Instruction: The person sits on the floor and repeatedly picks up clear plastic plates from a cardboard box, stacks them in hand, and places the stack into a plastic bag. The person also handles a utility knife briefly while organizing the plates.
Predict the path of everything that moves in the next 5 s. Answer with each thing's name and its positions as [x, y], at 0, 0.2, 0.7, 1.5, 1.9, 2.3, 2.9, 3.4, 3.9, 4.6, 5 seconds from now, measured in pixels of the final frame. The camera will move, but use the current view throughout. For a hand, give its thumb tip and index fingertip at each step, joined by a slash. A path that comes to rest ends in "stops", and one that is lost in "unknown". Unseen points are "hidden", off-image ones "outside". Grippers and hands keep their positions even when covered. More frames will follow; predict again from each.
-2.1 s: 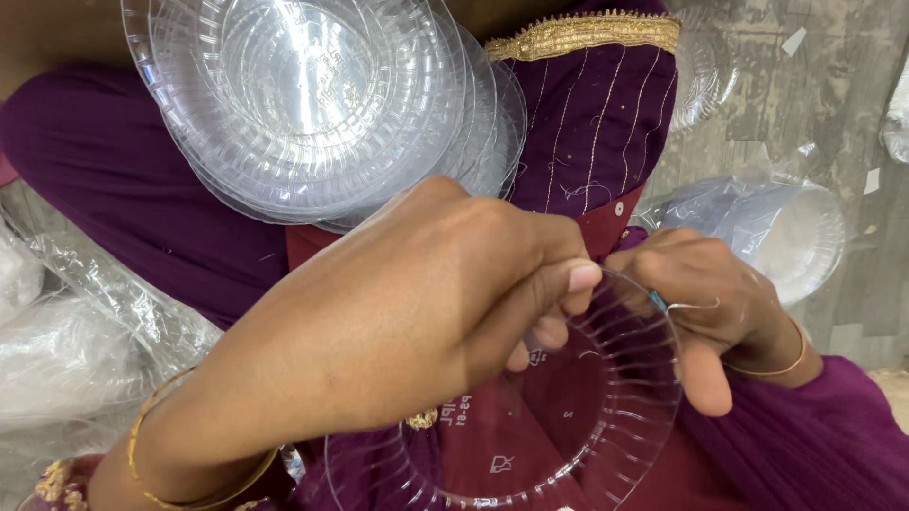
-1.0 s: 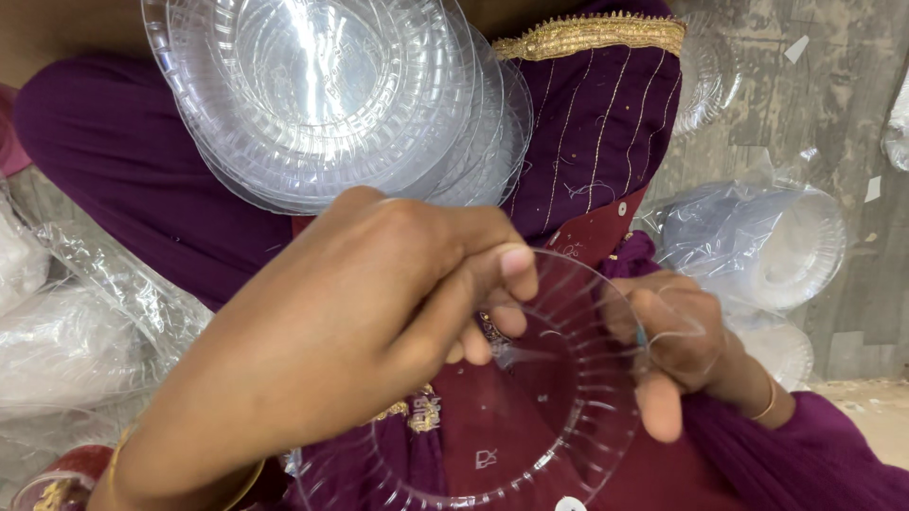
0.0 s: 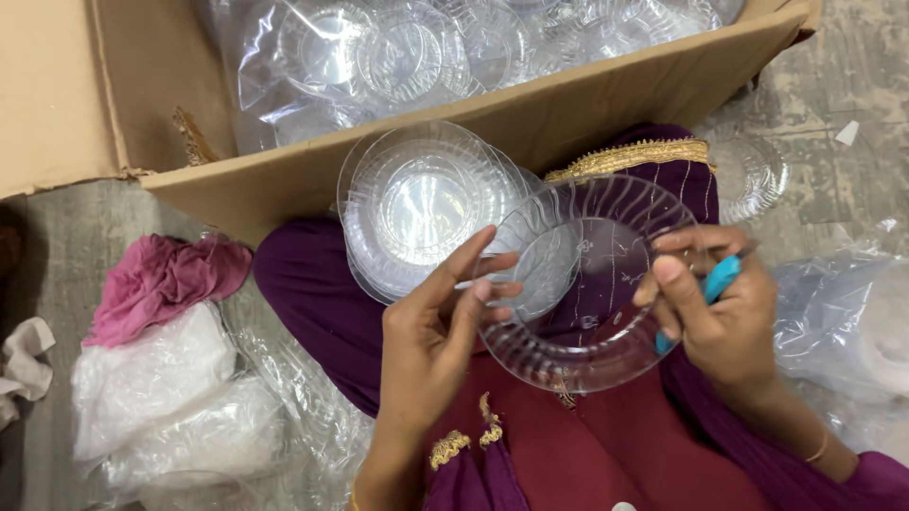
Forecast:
blue utility knife: [706, 294] [670, 297] [677, 325] [688, 362] [689, 374] [676, 382] [663, 405] [684, 244] [679, 240] [658, 226] [658, 226]
clear plastic plate: [587, 284] [525, 363] [573, 412] [560, 432] [548, 433] [537, 437] [525, 441] [372, 238] [458, 228] [470, 305] [364, 286]
left hand: [485, 278]/[487, 222] [489, 268]/[511, 243] [609, 293]/[619, 307] [607, 314]/[614, 326] [587, 312]/[602, 325] [556, 320]/[574, 327] [520, 326]/[538, 324] [263, 219]/[260, 180] [407, 225]/[373, 186] [352, 295]/[372, 222] [290, 289]/[266, 245]
right hand: [672, 263]/[670, 247] [695, 282]/[657, 244] [785, 470]/[654, 297] [780, 504]/[671, 323] [763, 495]/[676, 351] [701, 456]/[677, 376] outside/[665, 405] [667, 229]/[677, 210] [559, 206]/[573, 164] [506, 210]/[507, 194] [511, 192]/[528, 154]

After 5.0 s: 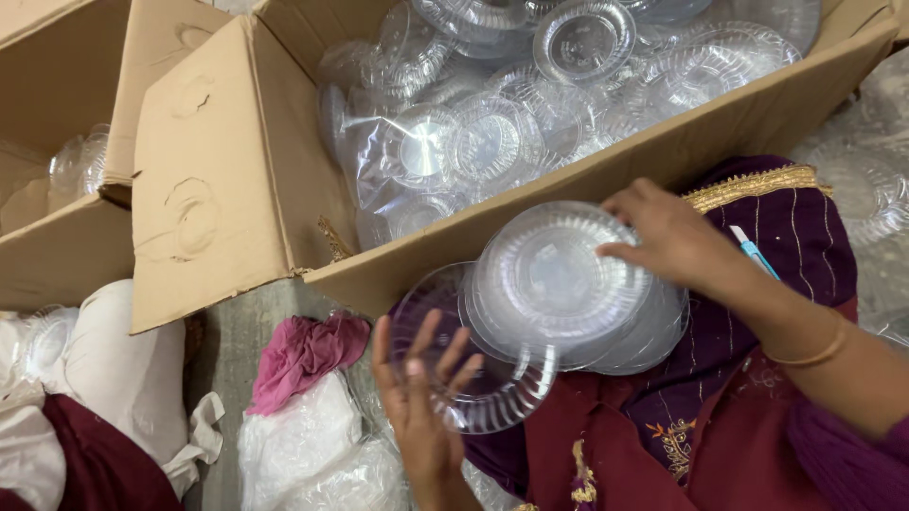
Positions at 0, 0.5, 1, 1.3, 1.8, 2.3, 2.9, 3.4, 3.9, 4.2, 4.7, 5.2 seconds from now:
clear plastic plate: [472, 348] [525, 335] [500, 350] [553, 385] hidden hidden hidden hidden hidden hidden hidden hidden
stack of clear plastic plates: hidden hidden hidden hidden [606, 411] [575, 413] [602, 416] [603, 417] [603, 419] [590, 422] [600, 420] [605, 420]
left hand: [411, 355]/[387, 318] [443, 347]/[440, 294] [430, 348]/[414, 304] [469, 349]/[476, 308] [532, 349]/[553, 316] [505, 351]/[532, 326] [527, 351]/[558, 328] [512, 333]/[558, 328] [538, 349]/[562, 326] [514, 344]/[547, 334] [530, 357]/[551, 326] [506, 339]/[562, 329]
right hand: [600, 244]/[611, 206] [669, 214]/[666, 201] [666, 201]/[673, 179] [641, 204]/[639, 188] [611, 242]/[617, 200] [695, 168]/[689, 162] [627, 229]/[631, 201] [702, 203]/[692, 193] [599, 266]/[607, 209] [681, 178]/[679, 159] [614, 224]/[619, 200] [743, 171]/[731, 159]

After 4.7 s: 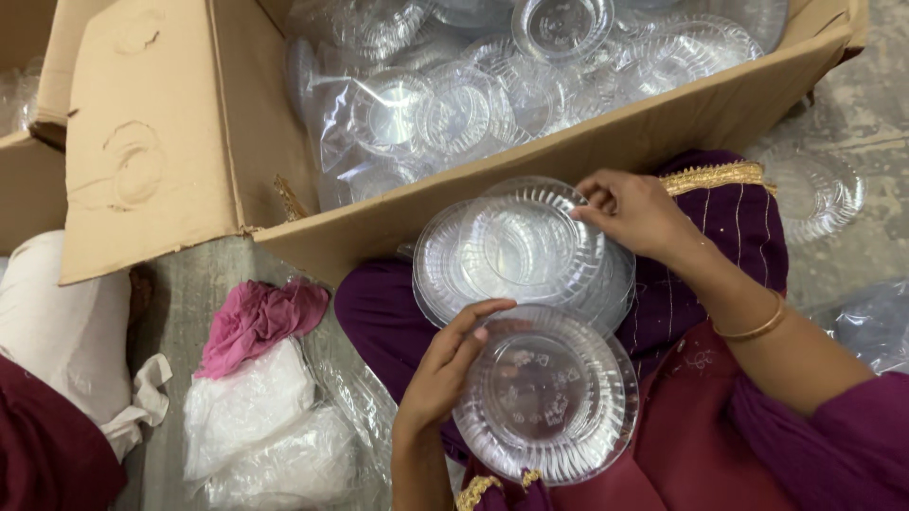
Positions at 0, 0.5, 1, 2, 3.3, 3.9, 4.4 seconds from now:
stack of clear plastic plates: [545, 393] [549, 393] [552, 391] [610, 367] [657, 348] [655, 349] [647, 354]
left hand: [483, 330]/[507, 302] [460, 311]/[517, 306] [453, 313]/[517, 302] [564, 294]/[577, 260] [384, 290]/[388, 276] [390, 272]/[379, 265] [562, 319]/[578, 311]
right hand: [576, 207]/[584, 184] [698, 162]/[688, 150] [622, 268]/[607, 271] [645, 325]/[616, 286] [690, 305]/[662, 282] [698, 312]/[672, 283] [694, 314]/[685, 278]

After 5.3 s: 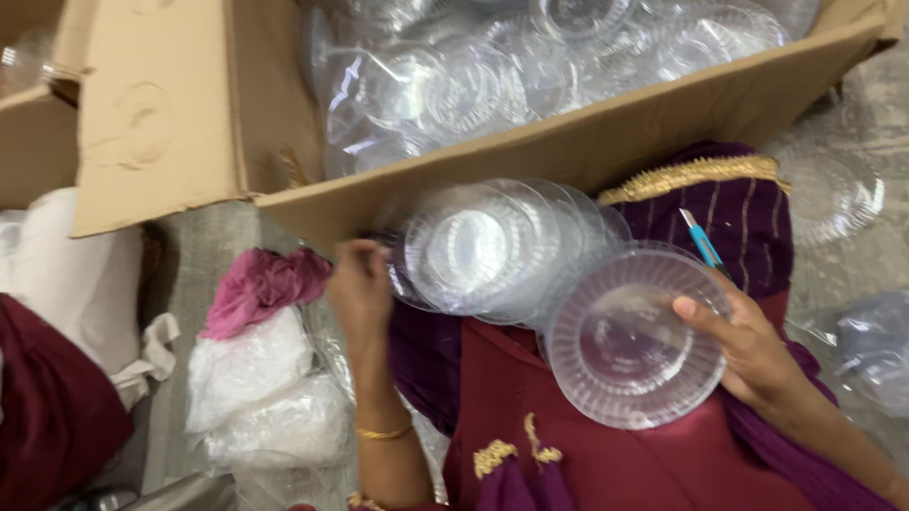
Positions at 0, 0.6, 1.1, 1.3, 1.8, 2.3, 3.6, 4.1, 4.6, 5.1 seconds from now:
stack of clear plastic plates: [635, 336] [622, 334] [629, 345] [634, 341] [621, 348] [631, 347] [616, 339] [621, 337] [621, 347] [627, 347]
left hand: [382, 245]/[369, 244] [441, 239]/[400, 217] [389, 255]/[391, 243] [386, 222]/[380, 203] [530, 294]/[559, 275] [361, 244]/[360, 230] [496, 264]/[504, 251] [388, 248]/[380, 240] [511, 289]/[526, 275] [382, 254]/[368, 235]

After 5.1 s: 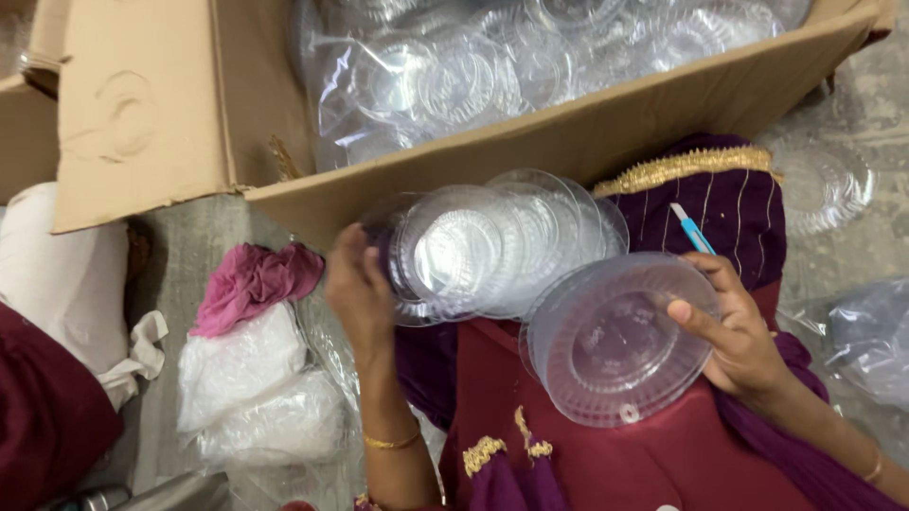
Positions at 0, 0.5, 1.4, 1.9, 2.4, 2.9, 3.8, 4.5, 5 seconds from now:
stack of clear plastic plates: [622, 339] [617, 340] [618, 336] [621, 341] [628, 331] [630, 329] [665, 287] [672, 279] [681, 277]
left hand: [376, 248]/[362, 229] [496, 270]/[508, 249] [432, 238]/[404, 221] [383, 242]/[372, 238] [533, 269]/[568, 262] [373, 252]/[372, 248] [403, 222]/[401, 217] [508, 204]/[493, 191] [504, 231]/[507, 220]
right hand: [678, 304]/[679, 264] [675, 307]/[672, 265] [675, 300]/[659, 261] [679, 306]/[664, 265] [687, 303]/[687, 254] [694, 299]/[689, 254] [727, 257]/[717, 213] [726, 248]/[721, 192] [744, 250]/[713, 224]

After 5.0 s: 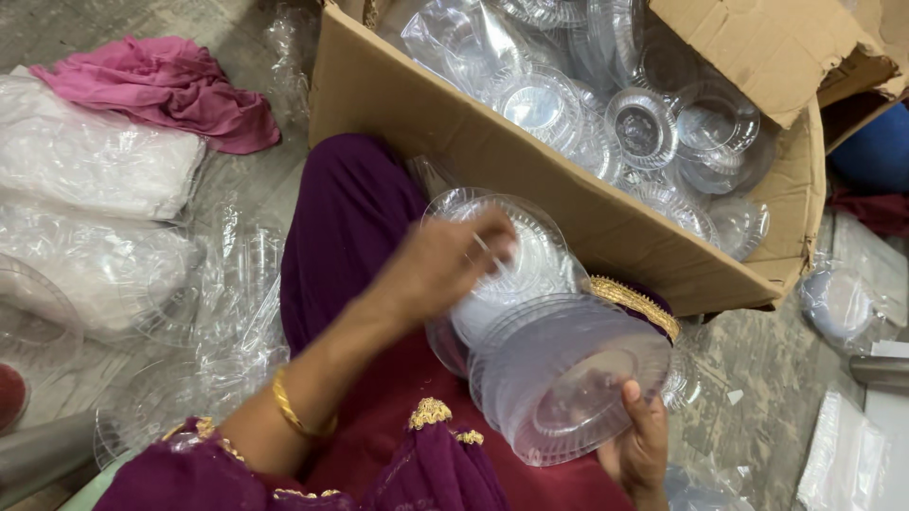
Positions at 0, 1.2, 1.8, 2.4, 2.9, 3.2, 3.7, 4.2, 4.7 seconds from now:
stack of clear plastic plates: [571, 380] [563, 387] [560, 387] [557, 392] [541, 386] [535, 404] [589, 416] [569, 457] [579, 443]
left hand: [508, 248]/[510, 242] [503, 228]/[491, 207] [494, 252]/[520, 240] [441, 221]/[429, 197] [509, 291]/[521, 286] [535, 339]/[535, 309] [547, 405]/[598, 349] [525, 394]/[581, 378] [519, 440]/[582, 382]
right hand: [631, 388]/[614, 356] [628, 398]/[621, 366] [619, 396]/[603, 376] [619, 403]/[608, 377] [594, 399]/[579, 370] [559, 421]/[551, 387] [574, 449]/[654, 437] [581, 458]/[628, 444] [589, 467]/[617, 446]

